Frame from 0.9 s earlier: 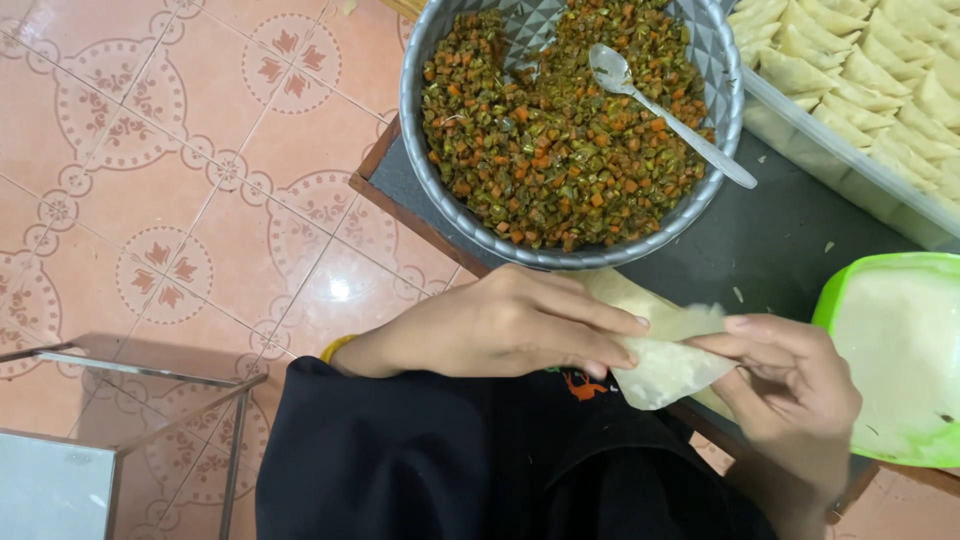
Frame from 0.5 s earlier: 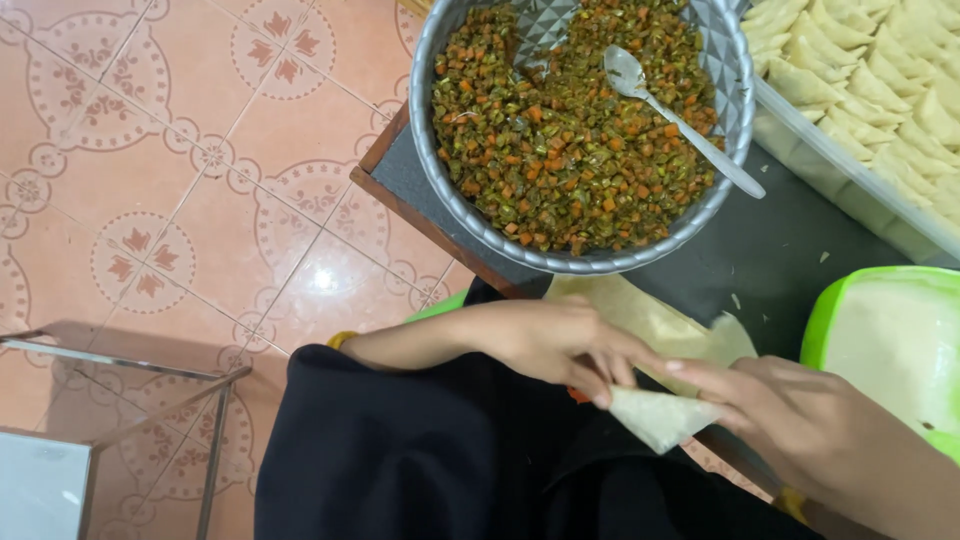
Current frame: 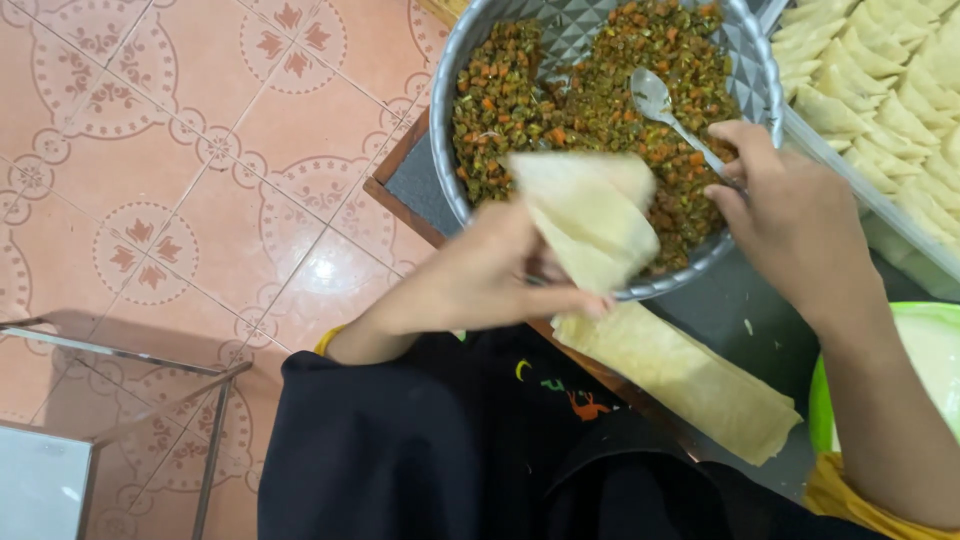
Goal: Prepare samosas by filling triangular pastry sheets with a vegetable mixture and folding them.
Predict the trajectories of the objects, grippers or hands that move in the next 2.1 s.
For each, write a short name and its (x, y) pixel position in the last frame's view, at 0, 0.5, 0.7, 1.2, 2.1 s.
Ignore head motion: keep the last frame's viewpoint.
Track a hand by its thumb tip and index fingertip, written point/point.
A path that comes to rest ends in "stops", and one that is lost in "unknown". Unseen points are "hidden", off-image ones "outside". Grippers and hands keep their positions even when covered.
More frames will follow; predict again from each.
folded pastry sheet: (590, 214) (465, 56) (442, 63) (474, 61) (524, 70)
metal spoon: (693, 139) (686, 77) (613, 50) (683, 141) (689, 143)
left hand: (600, 325)/(624, 225) (538, 111)/(487, 39) (527, 98)/(491, 52) (540, 102)/(521, 55) (548, 118)/(533, 46)
right hand: (715, 186)/(729, 130) (740, 99)/(730, 48) (659, 68)/(623, 22) (708, 156)/(731, 117) (749, 156)/(771, 112)

